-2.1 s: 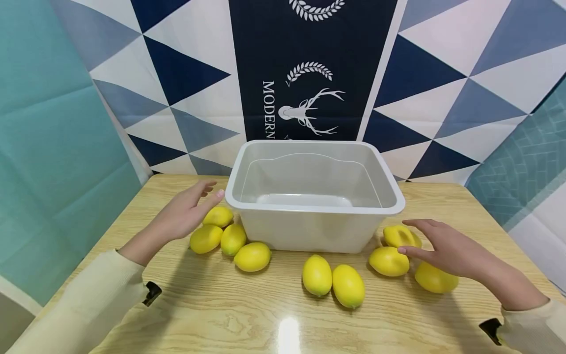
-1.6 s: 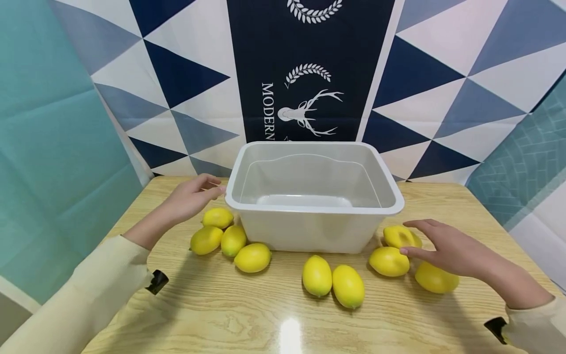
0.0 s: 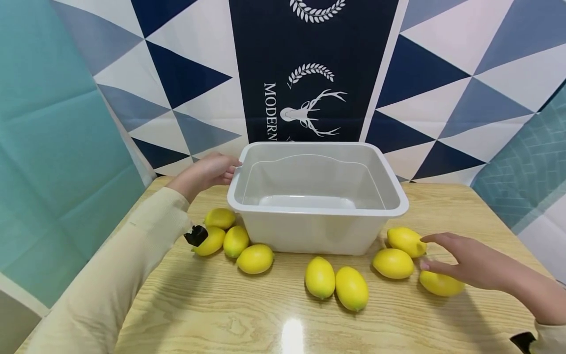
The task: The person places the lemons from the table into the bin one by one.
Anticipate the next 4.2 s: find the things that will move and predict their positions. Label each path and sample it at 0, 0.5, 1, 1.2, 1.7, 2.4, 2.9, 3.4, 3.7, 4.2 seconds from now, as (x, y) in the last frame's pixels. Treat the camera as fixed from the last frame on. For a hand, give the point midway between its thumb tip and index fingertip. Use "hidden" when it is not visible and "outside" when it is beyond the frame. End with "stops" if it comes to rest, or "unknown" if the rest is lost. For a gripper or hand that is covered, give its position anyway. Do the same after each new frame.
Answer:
right hand: (431, 255) (434, 260) (439, 265) (437, 268) (436, 276) (435, 281) (438, 283) (430, 282) (431, 284) (436, 286)

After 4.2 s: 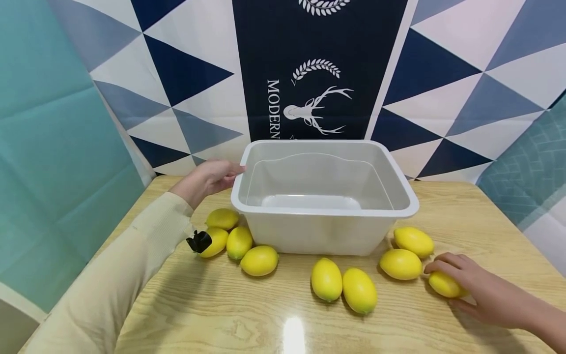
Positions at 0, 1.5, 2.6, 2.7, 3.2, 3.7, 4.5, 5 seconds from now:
yellow lemon: (448, 283) (453, 247) (446, 208) (444, 204) (440, 182) (425, 161) (375, 148) (345, 155)
right hand: (445, 289) (453, 255) (445, 217) (444, 213) (441, 191) (424, 171) (380, 159) (353, 165)

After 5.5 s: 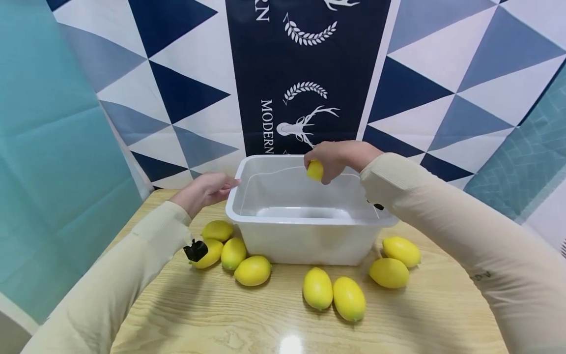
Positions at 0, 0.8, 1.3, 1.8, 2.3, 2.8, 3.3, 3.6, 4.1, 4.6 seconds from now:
yellow lemon: (317, 170) (320, 174) (321, 178) (324, 186) (325, 195) (328, 203) (337, 218) stops
right hand: (326, 178) (323, 180) (323, 185) (325, 193) (327, 203) (328, 211) (329, 213) (326, 209) (327, 200) (324, 185)

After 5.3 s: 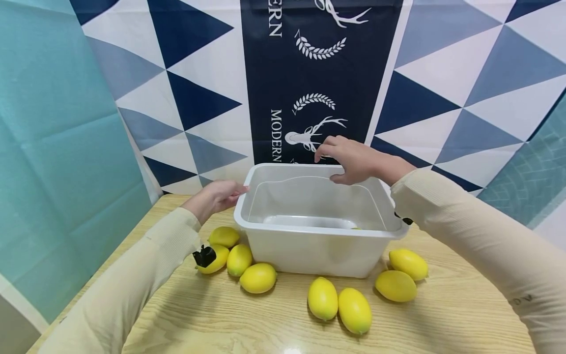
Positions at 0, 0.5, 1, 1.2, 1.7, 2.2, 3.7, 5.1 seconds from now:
right hand: (334, 171) (342, 174) (355, 180) (360, 179) (377, 182) (394, 188) (418, 205) (412, 241)

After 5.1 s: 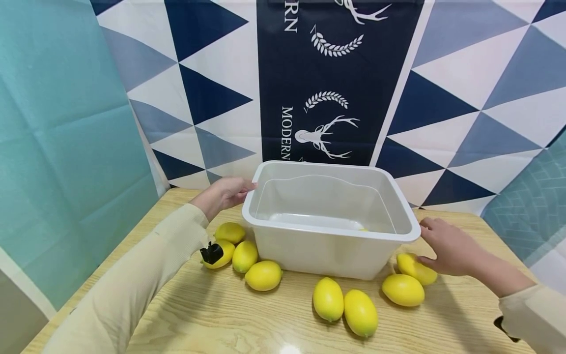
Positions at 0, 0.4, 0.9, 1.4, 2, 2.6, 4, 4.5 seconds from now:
yellow lemon: (417, 268) (417, 268) (413, 264) (414, 264) (414, 266) (417, 260) (429, 238) (432, 234)
right hand: (421, 246) (419, 259) (416, 264) (416, 267) (412, 269) (418, 260) (429, 241) (431, 237)

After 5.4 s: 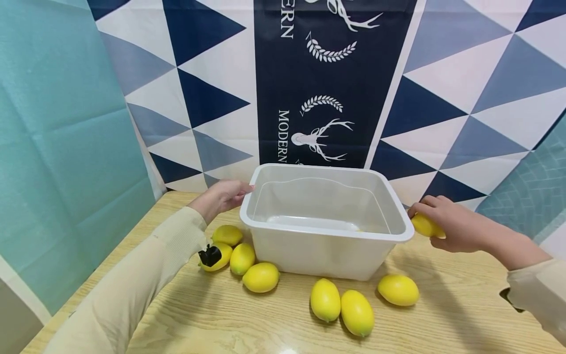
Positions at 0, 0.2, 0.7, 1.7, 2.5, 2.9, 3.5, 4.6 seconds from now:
yellow lemon: (427, 225) (428, 222) (427, 217) (425, 202) (412, 196) (398, 190) (381, 183) (358, 174)
right hand: (430, 231) (431, 228) (430, 221) (428, 208) (415, 202) (401, 197) (387, 190) (365, 181)

